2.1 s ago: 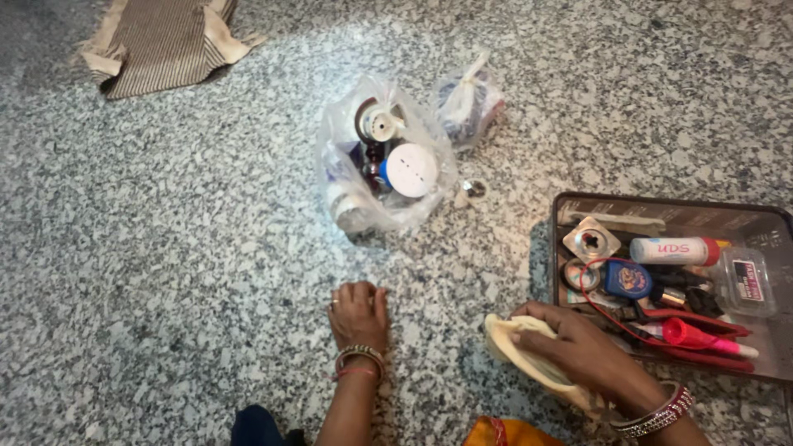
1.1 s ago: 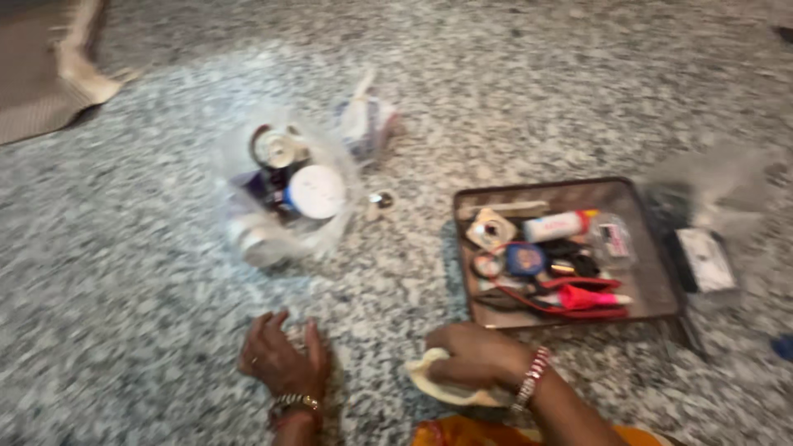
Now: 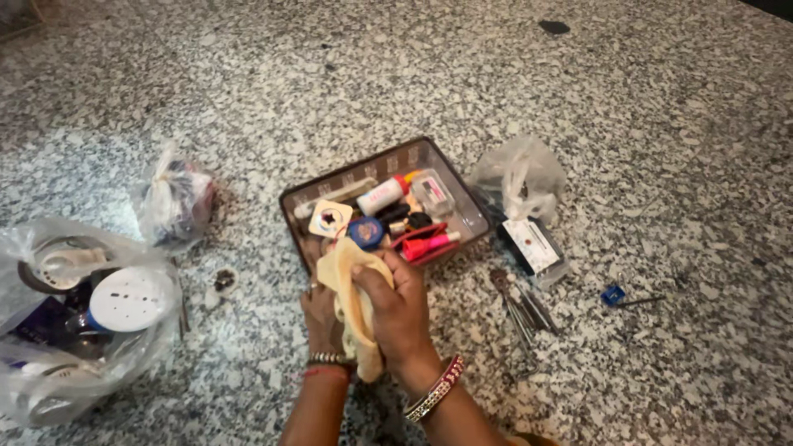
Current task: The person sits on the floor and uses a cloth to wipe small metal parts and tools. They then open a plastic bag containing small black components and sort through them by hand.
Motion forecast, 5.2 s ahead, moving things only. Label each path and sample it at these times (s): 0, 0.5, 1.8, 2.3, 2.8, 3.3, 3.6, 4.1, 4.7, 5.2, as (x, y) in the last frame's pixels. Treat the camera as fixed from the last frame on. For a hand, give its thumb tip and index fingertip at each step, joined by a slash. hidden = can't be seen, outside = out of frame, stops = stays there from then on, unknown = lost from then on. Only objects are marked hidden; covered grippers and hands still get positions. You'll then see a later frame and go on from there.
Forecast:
pale yellow cloth: (353, 301) (364, 310) (480, 250) (492, 247) (399, 249) (452, 260) (422, 266) (402, 287) stops
brown plastic tool tray: (384, 213) (391, 170) (384, 171) stops
plastic bag of black screws: (518, 182) (518, 182) (518, 182) (526, 175) (561, 119) (425, 215) (334, 301) (260, 399) (285, 405) (269, 403)
left hand: (357, 289)/(347, 264) (378, 234)/(348, 212) (519, 191)/(482, 159) (518, 180)/(510, 183) (548, 71)/(552, 70) (360, 167)/(378, 166) (258, 275)/(269, 270) (194, 410)/(205, 412) outside (238, 432)/outside
right hand: (360, 266)/(350, 266) (372, 265)/(359, 255) (482, 245)/(465, 232) (475, 252)/(458, 242) (458, 244)/(448, 233) (444, 252)/(451, 237) (413, 266)/(461, 240) (264, 384)/(257, 348) (337, 310)/(337, 307) (258, 382)/(280, 305)

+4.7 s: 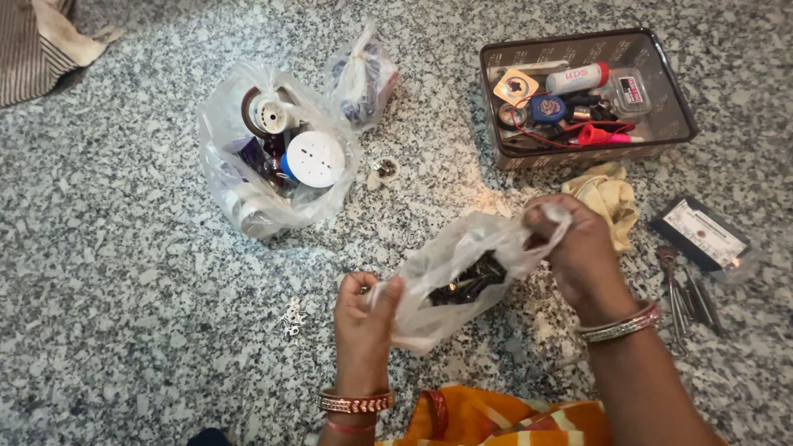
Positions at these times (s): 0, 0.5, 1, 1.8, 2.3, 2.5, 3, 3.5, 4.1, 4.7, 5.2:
plastic bag of black screws: (461, 278) (456, 268) (439, 273) (445, 257) (472, 263) (474, 251) (464, 276) (470, 267) (466, 277) (468, 281) (469, 282)
left hand: (399, 278)/(388, 285) (424, 282)/(419, 299) (353, 277)/(376, 276) (412, 265)/(392, 254) (411, 313)/(400, 249) (451, 293)/(448, 282) (451, 331)/(409, 248) (469, 293)/(467, 260) (484, 348)/(477, 310) (486, 353)/(483, 336) (508, 358)/(508, 342)
right hand: (531, 210)/(530, 209) (476, 240)/(508, 180) (521, 238)/(507, 228) (468, 260)/(455, 257) (529, 239)/(529, 207) (509, 249)/(487, 241) (506, 300)/(493, 299) (504, 287)/(478, 273) (490, 257)/(490, 247) (485, 244)/(476, 247) (483, 246)/(476, 251)

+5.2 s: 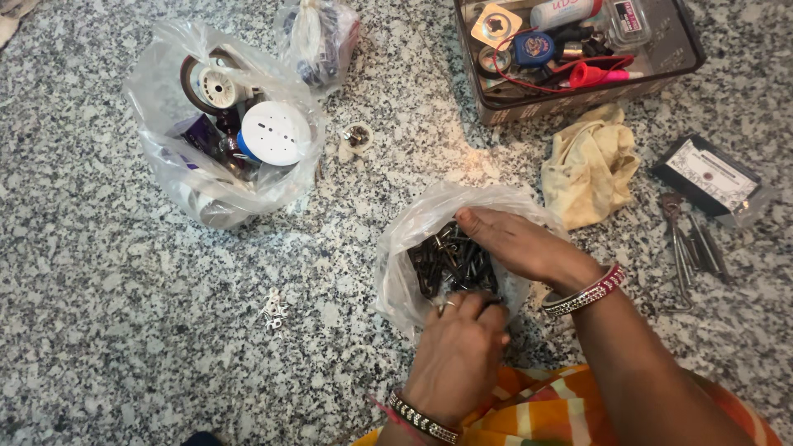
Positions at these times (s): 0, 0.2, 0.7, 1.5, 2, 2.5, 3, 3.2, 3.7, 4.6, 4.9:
plastic bag of black screws: (455, 256) (456, 257) (455, 266) (450, 255) (446, 252) (453, 256) (454, 258) (467, 276) stops
small clear case with red-printed label: hidden hidden hidden hidden (424, 226) (439, 239) (443, 242) (452, 249) (415, 231) (418, 241) (418, 242)
left hand: (500, 337)/(500, 320) (478, 294)/(479, 292) (430, 291)/(399, 238) (410, 276)/(373, 223) (396, 279)/(375, 218) (390, 287)/(385, 233) (398, 276)/(387, 235) (408, 275)/(394, 244) (394, 265)/(412, 247) (386, 263)/(416, 251) (385, 264)/(415, 251)
right hand: (465, 216)/(461, 219) (463, 220)/(459, 223) (451, 232)/(459, 262) (474, 197)/(459, 198) (475, 194)/(464, 199) (471, 194)/(479, 213) (470, 225)/(467, 213) (482, 215)/(467, 210) (522, 185)/(483, 170) (669, 248)/(639, 253) (674, 238)/(638, 247)

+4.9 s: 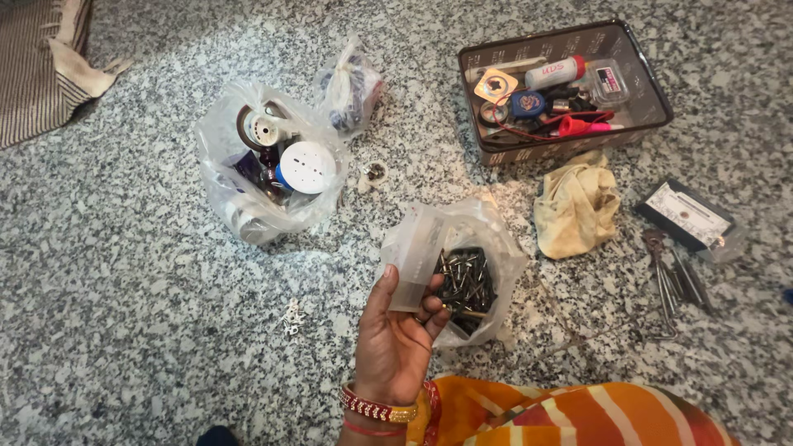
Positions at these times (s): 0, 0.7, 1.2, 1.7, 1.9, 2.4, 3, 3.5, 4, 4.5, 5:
pale yellow cloth: (576, 207) (576, 207) (576, 207) (576, 207) (576, 207) (576, 207) (576, 207) (576, 207) (576, 207) (576, 207) (563, 191)
small clear case with red-printed label: (416, 259) (412, 249) (439, 258) (442, 246) (444, 241) (447, 251) (451, 255) (451, 253) (446, 249) (442, 236) (426, 242)
left hand: (386, 272)/(413, 265) (378, 264)/(409, 255) (441, 288)/(408, 242) (438, 279)/(407, 240) (426, 268)/(416, 244) (393, 255)/(431, 270) (394, 260)/(428, 286) (401, 264)/(430, 275) (417, 273)/(400, 218) (421, 239)/(437, 233) (396, 243)/(408, 229)
right hand: (641, 269)/(614, 277) (490, 198)/(472, 213) (463, 222)/(448, 210) (485, 205)/(460, 193) (493, 197)/(456, 197) (487, 204)/(460, 228) (482, 209)/(459, 235) (489, 206)/(459, 225) (471, 276)/(453, 236) (457, 261)/(447, 214) (527, 228)/(558, 186)

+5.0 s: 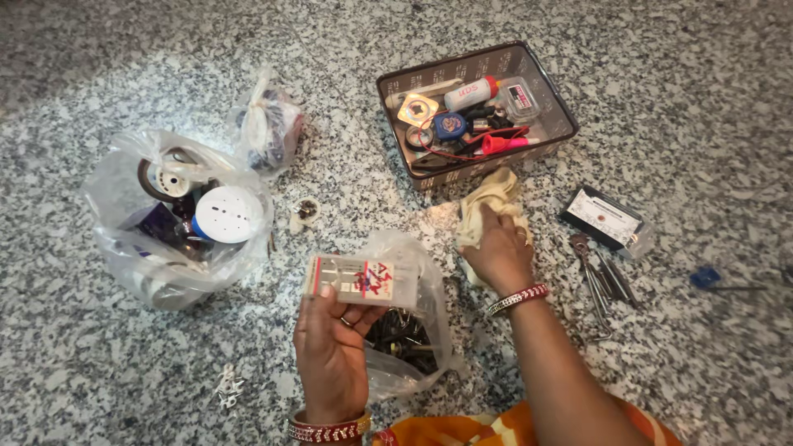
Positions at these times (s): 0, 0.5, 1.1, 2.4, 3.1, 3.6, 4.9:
pale yellow cloth: (492, 211) (514, 223) (536, 221) stops
plastic bag of black screws: (399, 322) (399, 322) (399, 322) (391, 315) (378, 302) (385, 325) (388, 328)
small clear case with red-printed label: (362, 280) (437, 220) (467, 237) (459, 267) stops
left hand: (327, 288)/(340, 270) (437, 224)/(432, 220) (463, 253)/(438, 227) (386, 366)/(348, 336) (379, 355)/(342, 322) (382, 382)/(330, 330) (399, 371)/(366, 344)
right hand: (463, 248)/(488, 205) (485, 217)/(489, 210) (469, 209)/(471, 201) (424, 302)/(430, 282) (405, 339)/(391, 314) (434, 360)/(425, 308) (418, 374)/(395, 325)

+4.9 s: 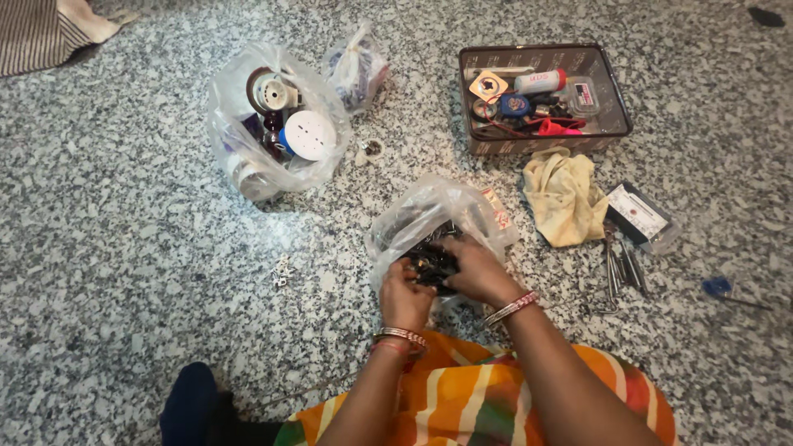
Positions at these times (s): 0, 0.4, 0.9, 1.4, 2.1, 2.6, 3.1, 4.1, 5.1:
plastic bag of black screws: (431, 242) (417, 250) (410, 253) (411, 254) (415, 249) (415, 256) (415, 244) (420, 252) (420, 256)
long metal bolt: hidden hidden hidden hidden (409, 255) (412, 241) (423, 252) (511, 241) (506, 214)
left hand: (429, 286)/(407, 259) (406, 293)/(384, 265) (389, 286)/(370, 247) (389, 286)/(364, 236) (394, 295)/(373, 240) (397, 297)/(372, 242) (400, 290)/(373, 243) (402, 299)/(380, 246) (403, 301)/(378, 247)
right hand: (448, 284)/(436, 244) (428, 294)/(409, 252) (426, 296)/(418, 264) (417, 270)/(412, 256) (411, 267)/(416, 254) (424, 223)/(421, 228) (429, 218)/(425, 228) (514, 251)/(501, 236) (505, 227)/(502, 215)

